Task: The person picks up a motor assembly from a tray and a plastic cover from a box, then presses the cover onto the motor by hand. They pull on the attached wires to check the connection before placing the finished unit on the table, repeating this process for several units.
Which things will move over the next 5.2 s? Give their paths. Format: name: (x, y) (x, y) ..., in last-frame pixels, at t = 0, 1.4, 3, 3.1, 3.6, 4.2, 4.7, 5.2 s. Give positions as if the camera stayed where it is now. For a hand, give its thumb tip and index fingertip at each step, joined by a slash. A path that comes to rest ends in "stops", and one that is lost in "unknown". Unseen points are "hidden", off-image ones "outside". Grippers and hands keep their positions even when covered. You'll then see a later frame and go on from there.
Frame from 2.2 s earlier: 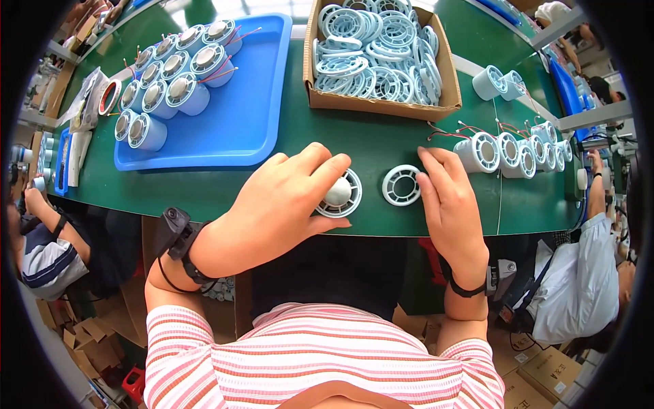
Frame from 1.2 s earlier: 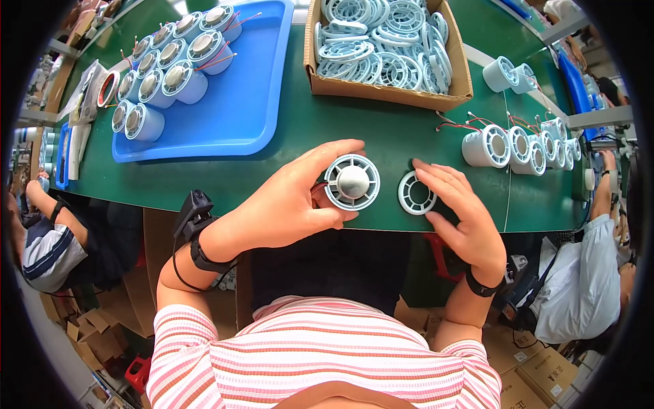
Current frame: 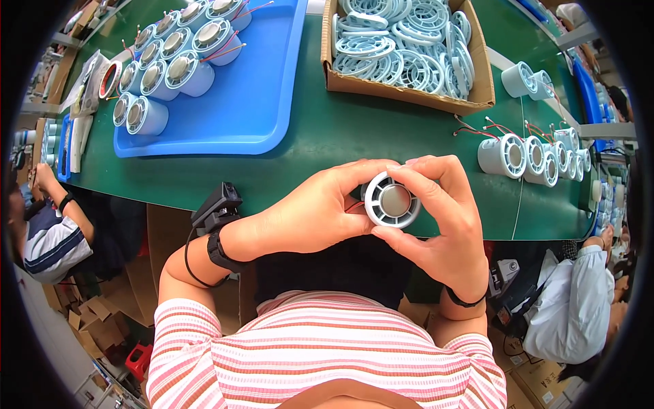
light blue motor assembly: (388, 199) (499, 152) (548, 145) stops
round plastic grille cover: (393, 200) (501, 151) hidden (557, 145) stops
light blue motor assembly: (189, 75) (189, 75) (195, 91) (203, 113) (205, 96) (360, 182) (383, 202) (394, 208)
round plastic grille cover: hidden hidden hidden hidden hidden (431, 159) (434, 173) (397, 207)
left hand: (378, 225)/(403, 169) (357, 191)/(364, 163) (200, 99)/(201, 62) (200, 119)/(207, 72) (223, 124)/(224, 69) (359, 209)/(372, 148) (374, 236)/(394, 180) (386, 231)/(409, 176)
right hand: (384, 230)/(390, 170) (478, 152)/(516, 139) (537, 151)/(549, 137) (483, 95)/(480, 82) (420, 51)/(424, 46) (428, 182)/(442, 165) (422, 198)/(442, 157) (385, 238)/(417, 178)

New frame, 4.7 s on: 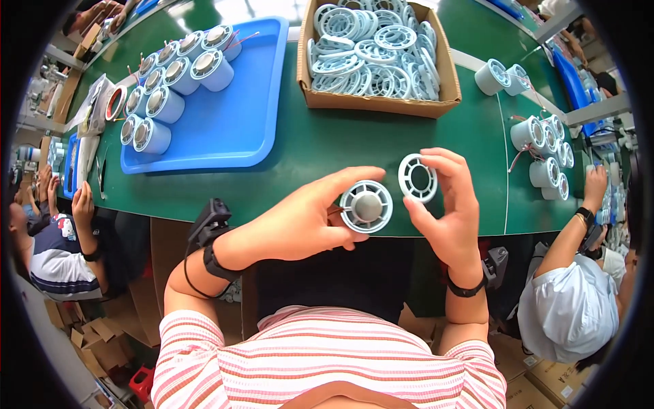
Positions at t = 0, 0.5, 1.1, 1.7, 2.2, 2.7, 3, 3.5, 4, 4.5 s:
light blue motor assembly: (366, 207) (377, 212) (377, 211) (509, 152) stops
round plastic grille cover: (417, 178) (383, 213) (381, 212) (458, 179) (519, 150) stops
light blue motor assembly: (212, 70) (212, 70) (212, 70) (217, 77) (231, 104) (347, 188) (354, 193) (362, 196) (360, 196) (473, 145)
round plastic grille cover: hidden hidden hidden hidden (405, 54) (404, 182) (395, 199) (366, 197) (363, 196) (483, 141)
left hand: (360, 239)/(376, 186) (371, 234)/(390, 181) (377, 214)/(388, 183) (214, 92)/(231, 65) (241, 127)/(225, 81) (360, 206)/(346, 157) (357, 227)/(361, 163) (362, 221)/(376, 169) (357, 198)/(371, 171) (225, 46)/(238, 21)
right hand: (405, 201)/(419, 158) (371, 240)/(392, 177) (371, 235)/(384, 182) (485, 133)/(487, 107) (422, 65)/(415, 40) (401, 198)/(397, 168) (389, 217)/(407, 154) (363, 224)/(370, 156) (357, 227)/(366, 164) (461, 152)/(473, 123)

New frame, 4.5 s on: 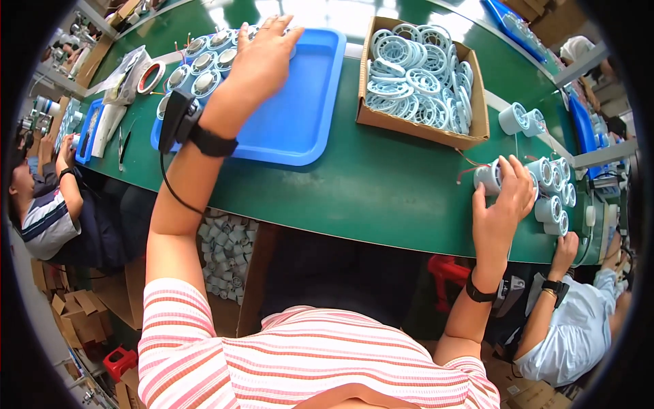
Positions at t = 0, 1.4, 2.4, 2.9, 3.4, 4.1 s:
light blue motor assembly: (492, 179) (505, 178) stops
light blue motor assembly: (281, 43) (372, 199) (395, 213) (393, 212) (437, 188) (481, 169)
round plastic grille cover: hidden (418, 200) (398, 216) (397, 217) (450, 185) hidden
light blue motor assembly: (230, 60) (230, 60) (230, 60) (230, 60) (230, 60) (280, 94)
left hand: (284, 48)/(300, 27) (367, 221)/(382, 173) (384, 239)/(405, 189) (391, 220)/(399, 195) (326, 128)/(327, 98) (283, 116)/(285, 73)
right hand: (480, 184)/(494, 160) (407, 227)/(432, 182) (385, 238)/(403, 190) (380, 242)/(402, 193) (432, 207)/(436, 173) (430, 95)/(436, 85)

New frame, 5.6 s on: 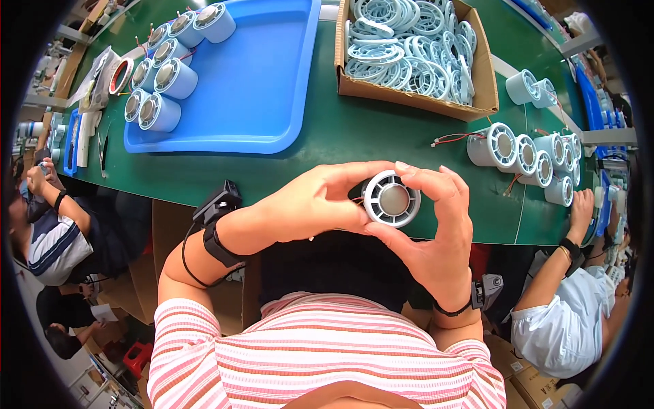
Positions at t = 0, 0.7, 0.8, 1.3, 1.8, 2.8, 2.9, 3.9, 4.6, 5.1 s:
light blue motor assembly: (388, 197) (413, 171) (445, 152) (491, 145) (527, 153) (540, 161) stops
round plastic grille cover: (392, 198) (424, 167) (456, 147) (495, 142) (532, 151) (546, 159) stops
light blue motor assembly: (158, 112) (158, 112) (158, 112) (161, 113) (171, 119) (357, 183) (356, 183) (390, 193) (390, 200) (477, 168)
round plastic grille cover: hidden hidden hidden hidden hidden (432, 156) (417, 185) (393, 194) (393, 201) (489, 165)
left hand: (380, 219)/(401, 169) (375, 196)/(371, 154) (338, 177)/(345, 129) (164, 120)/(155, 93) (172, 128)/(157, 93) (359, 198)/(368, 154) (348, 213)/(357, 158) (382, 222)/(402, 163) (389, 194)/(401, 172) (225, 79)/(218, 49)
right hand: (374, 225)/(407, 175) (412, 183)/(421, 131) (437, 163)/(453, 118) (475, 152)/(499, 118) (511, 157)/(536, 132) (438, 181)/(448, 166) (419, 216)/(421, 202) (390, 223)/(416, 160) (395, 227)/(401, 168) (476, 182)/(488, 147)

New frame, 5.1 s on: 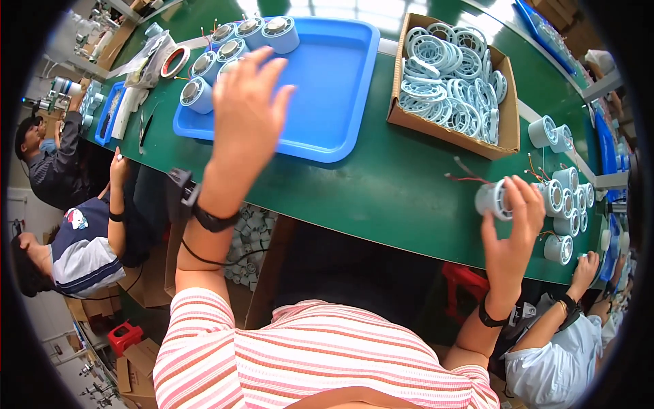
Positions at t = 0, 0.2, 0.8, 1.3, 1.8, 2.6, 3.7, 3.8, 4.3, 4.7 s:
light blue motor assembly: (496, 199) (527, 196) (532, 194) stops
round plastic grille cover: (506, 198) (536, 195) (539, 194) stops
light blue motor assembly: (227, 74) (227, 74) (258, 84) (288, 87) (411, 200) (423, 215) (496, 198) (504, 197) (509, 195) (513, 194)
round plastic grille cover: hidden hidden (432, 81) (458, 184) (453, 202) (423, 217) (506, 196) (513, 195) (518, 194) (522, 193)
light blue motor assembly: (280, 35) (280, 35) (280, 35) (280, 35) (280, 35) (280, 35) (280, 35) (283, 36) (341, 67) (396, 210)
round plastic grille cover: hidden hidden hidden hidden hidden hidden hidden hidden (444, 98) (446, 201)
left hand: (287, 89)/(285, 61) (244, 98)/(250, 65) (252, 104)/(256, 64) (301, 97)/(284, 60) (399, 221)/(419, 168) (407, 238)/(431, 194) (325, 69)/(333, 46) (307, 53)/(316, 31) (342, 97)/(356, 44) (394, 232)/(414, 184)
right hand: (493, 213)/(506, 182) (525, 187)/(532, 162) (440, 92)/(441, 83) (473, 168)/(465, 155) (438, 225)/(453, 180) (416, 241)/(439, 180) (480, 212)/(497, 179) (488, 207)/(506, 177) (456, 104)/(456, 96) (462, 194)/(462, 175)

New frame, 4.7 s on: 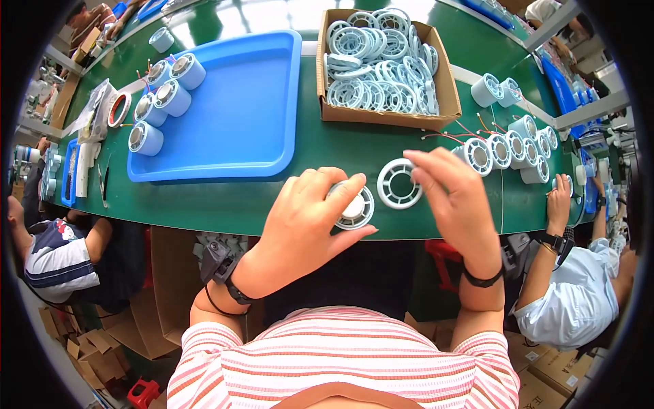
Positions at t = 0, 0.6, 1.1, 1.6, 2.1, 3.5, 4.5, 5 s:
light blue motor assembly: (350, 206) (359, 205) (367, 213) (370, 215) (371, 216) (485, 145) (490, 144) (494, 143)
round plastic grille cover: (401, 184) (401, 199) (370, 212) (372, 214) (373, 215) (494, 141) (500, 140) (502, 139)
light blue motor assembly: (145, 139) (145, 139) (145, 139) (145, 139) (145, 139) (155, 142) (339, 199) (339, 197)
round plastic grille cover: hidden hidden hidden hidden hidden hidden (419, 100) (401, 184)
left hand: (357, 228)/(363, 176) (365, 233)/(363, 178) (365, 236)/(380, 190) (358, 245)/(376, 193) (359, 247)/(377, 195) (154, 160)/(146, 124) (344, 221)/(342, 173) (355, 225)/(349, 172)
right hand: (415, 173)/(411, 154) (390, 223)/(406, 163) (374, 237)/(374, 177) (377, 241)/(371, 190) (376, 244)/(373, 195) (477, 152)/(494, 124) (440, 100)/(438, 81) (403, 209)/(409, 171)

